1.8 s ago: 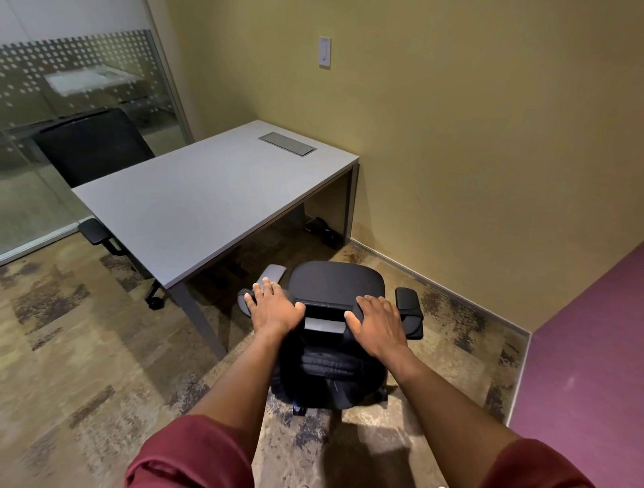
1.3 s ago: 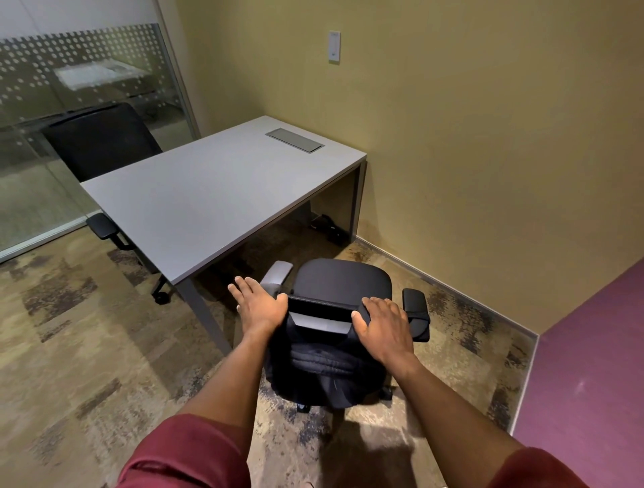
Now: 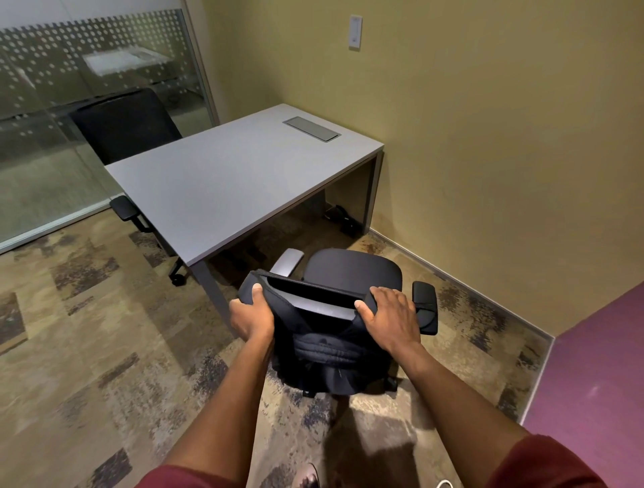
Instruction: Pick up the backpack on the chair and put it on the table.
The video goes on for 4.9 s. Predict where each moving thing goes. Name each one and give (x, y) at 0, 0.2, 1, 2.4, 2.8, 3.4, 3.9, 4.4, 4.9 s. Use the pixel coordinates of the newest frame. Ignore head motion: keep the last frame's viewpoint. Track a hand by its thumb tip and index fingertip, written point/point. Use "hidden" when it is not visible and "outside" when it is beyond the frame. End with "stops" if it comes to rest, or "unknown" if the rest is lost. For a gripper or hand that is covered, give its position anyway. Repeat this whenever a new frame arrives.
black backpack: (330, 356) (333, 363) (396, 389) (569, 325) (554, 268) (541, 207) (532, 170) (487, 135) (438, 101)
left hand: (254, 286)/(248, 303) (254, 296)/(248, 314) (333, 321)/(318, 339) (558, 253)/(568, 243) (557, 219)/(564, 212) (538, 171)/(532, 170) (507, 149)/(508, 147) (462, 123)/(464, 122) (413, 93)/(414, 94)
right hand: (358, 301)/(373, 288) (350, 325)/(363, 290) (427, 348)/(432, 328) (595, 267)/(643, 211) (602, 234)/(599, 220) (580, 183)/(570, 168) (545, 153)/(534, 144) (492, 124)/(481, 118) (432, 99)/(438, 84)

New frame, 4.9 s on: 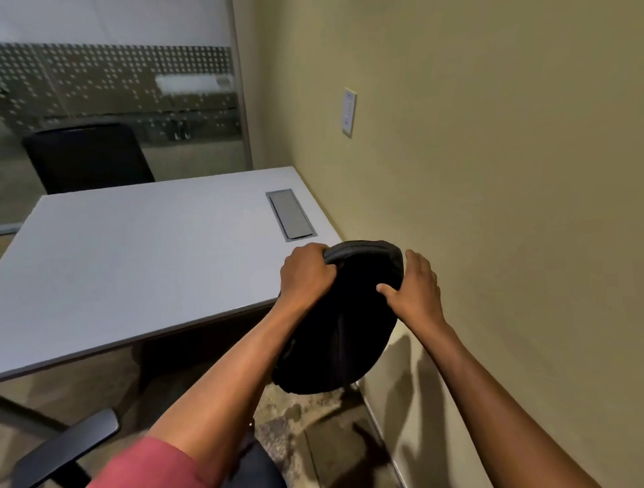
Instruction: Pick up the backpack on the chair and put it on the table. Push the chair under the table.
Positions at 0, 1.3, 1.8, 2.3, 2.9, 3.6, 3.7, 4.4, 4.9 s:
black backpack: (340, 317) (308, 190) (318, 195) (319, 194) (325, 187) stops
left hand: (321, 265)/(328, 267) (329, 136)/(319, 123) (343, 153)/(332, 136) (340, 159)/(331, 139) (316, 181)/(301, 160) (303, 276)/(288, 253) (300, 284)/(278, 252) (281, 428)/(252, 386) outside
right hand: (376, 280)/(408, 250) (316, 124)/(320, 126) (331, 128)/(341, 121) (332, 133)/(333, 119) (317, 161)/(324, 142) (315, 253)/(312, 235) (314, 264)/(312, 244) (317, 407)/(310, 376) outside/(237, 479)

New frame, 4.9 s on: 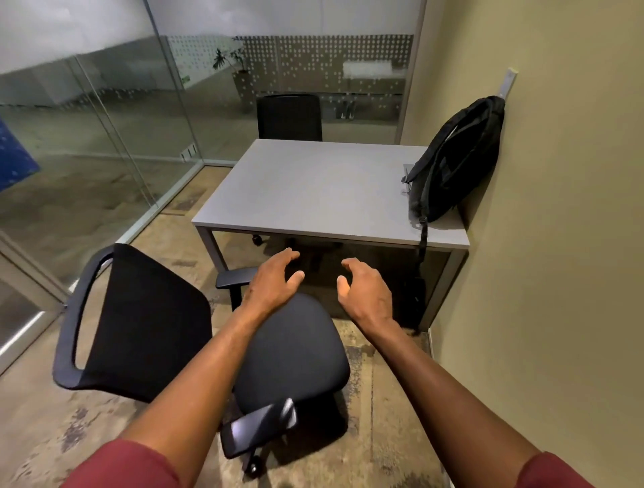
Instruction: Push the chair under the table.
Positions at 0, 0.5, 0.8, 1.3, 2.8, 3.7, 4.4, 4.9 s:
black office chair with armrests: (247, 357) (247, 357) (247, 357) (159, 345) (143, 343) (167, 338) (183, 338) (223, 320)
left hand: (300, 273)/(297, 251) (206, 265)/(209, 244) (148, 268)/(155, 250) (117, 282)/(125, 264) (99, 276)/(121, 276) (139, 306)/(158, 310) (142, 308)/(165, 310) (193, 302)/(208, 300)
right hand: (338, 276)/(344, 259) (245, 280)/(259, 264) (174, 288)/(192, 275) (93, 298)/(130, 287) (66, 366)/(116, 322) (134, 357)/(188, 334) (209, 357)/(228, 348) (260, 327)/(272, 324)

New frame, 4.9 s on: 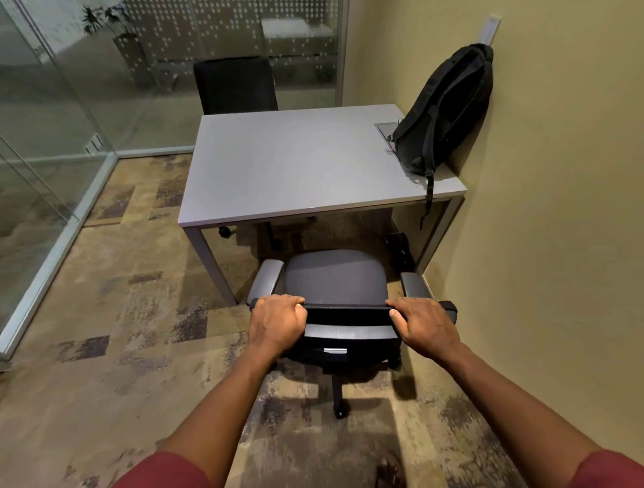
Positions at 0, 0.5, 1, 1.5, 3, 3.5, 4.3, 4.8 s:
black office chair with armrests: (339, 314) (361, 289) (371, 262) (360, 232) (342, 196) (342, 195) (353, 194) (353, 194)
left hand: (299, 304)/(302, 299) (322, 276)/(322, 274) (331, 251)/(329, 249) (326, 218)/(326, 215) (309, 173)/(309, 177) (310, 171)/(310, 176) (340, 169)/(332, 160) (344, 145)/(335, 132)
right hand: (394, 307)/(390, 302) (407, 271)/(401, 267) (408, 243)/(401, 241) (395, 209)/(389, 209) (369, 166)/(367, 171) (370, 167)/(367, 170) (361, 168)/(364, 153) (368, 147)/(370, 126)

